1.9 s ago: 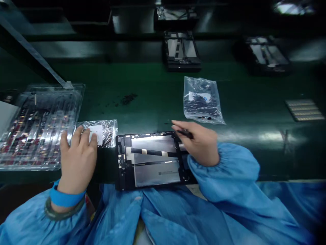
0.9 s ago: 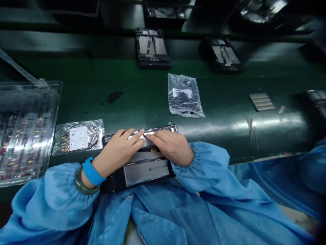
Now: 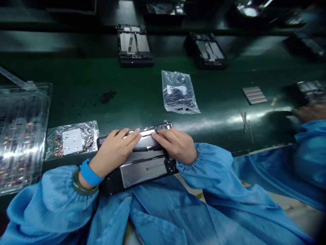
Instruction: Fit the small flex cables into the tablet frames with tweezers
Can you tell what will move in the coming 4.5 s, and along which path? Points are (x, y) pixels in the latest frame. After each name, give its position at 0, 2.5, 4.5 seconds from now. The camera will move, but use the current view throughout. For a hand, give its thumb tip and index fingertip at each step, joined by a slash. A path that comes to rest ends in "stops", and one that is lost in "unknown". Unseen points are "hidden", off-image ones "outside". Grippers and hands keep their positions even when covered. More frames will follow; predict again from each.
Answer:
black tablet frame with silver panel: (138, 159) (154, 153) (122, 36)
left hand: (130, 144)/(141, 137) (132, 125)/(131, 134) (125, 129)/(130, 116)
right hand: (160, 138)/(153, 134) (186, 142)/(170, 137) unknown

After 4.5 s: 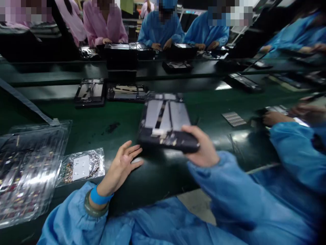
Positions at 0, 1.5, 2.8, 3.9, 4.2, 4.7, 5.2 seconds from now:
black tweezers: hidden (189, 133) (193, 135) (164, 144) (158, 145) (154, 149) (163, 147)
left hand: (129, 153)/(133, 142) (168, 131)/(168, 133) (170, 135)/(170, 128) (131, 149)/(129, 146) (145, 163)/(147, 158) (147, 163)/(148, 165) (131, 161)/(134, 160)

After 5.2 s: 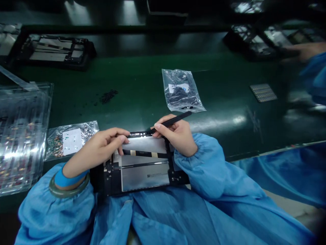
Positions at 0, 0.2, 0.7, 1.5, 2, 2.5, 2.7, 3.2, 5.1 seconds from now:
black tweezers: (171, 122) (166, 125) (171, 126) (175, 124) (177, 124) (164, 129) (138, 136) (123, 152) hidden
small black flex cable: hidden hidden hidden outside outside (85, 125) (129, 125) (126, 123) hidden
left hand: (128, 138)/(132, 137) (123, 130)/(125, 130) (81, 156)/(86, 155) outside outside (29, 142)/(38, 145) (123, 147)/(123, 150) (124, 141)/(123, 138) unknown
right hand: (153, 125)/(157, 126) (149, 128)/(152, 129) (153, 129)/(155, 130) (155, 128)/(157, 129) (156, 127)/(158, 128) (149, 132)/(142, 132) (121, 140)/(119, 140) (125, 141)/(123, 139) (115, 138)/(113, 134)

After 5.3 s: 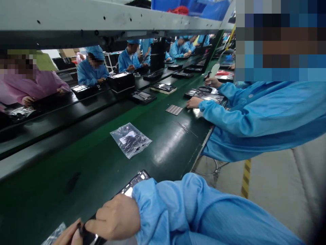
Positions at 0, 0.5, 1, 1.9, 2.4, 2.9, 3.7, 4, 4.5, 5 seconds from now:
black tablet frame with silver panel: (127, 204) (127, 204) (127, 204) (127, 204) (127, 204) (127, 204) (126, 241) (129, 241) stops
black tweezers: (91, 237) (93, 229) (95, 223) (130, 181) (130, 210) (133, 218) (131, 213) (132, 208) hidden hidden
small black flex cable: hidden (84, 229) (95, 211) (112, 182) (115, 200) (121, 203) (122, 201) (123, 199) (125, 196) (125, 195)
right hand: (89, 232)/(87, 226) (90, 233)/(86, 229) (89, 226)/(88, 219) (118, 184)/(118, 181) (123, 200)/(119, 202) (130, 203)/(125, 203) (129, 201)/(127, 202) (133, 201)/(128, 202) (138, 196)/(133, 197) (138, 197)/(133, 197)

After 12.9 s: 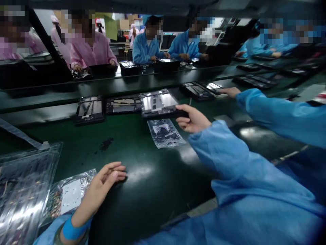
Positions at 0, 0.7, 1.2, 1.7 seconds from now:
black tablet frame with silver panel: (160, 105) (137, 208) (138, 205) (138, 203)
black tweezers: hidden (203, 149) (185, 144) (184, 144)
left hand: (116, 169)/(120, 163) (110, 191)/(112, 180) (119, 187)/(122, 176) (118, 188)/(121, 177)
right hand: (173, 107)/(180, 110) (201, 143)/(193, 148) (175, 144)/(178, 143) (174, 143)/(177, 143)

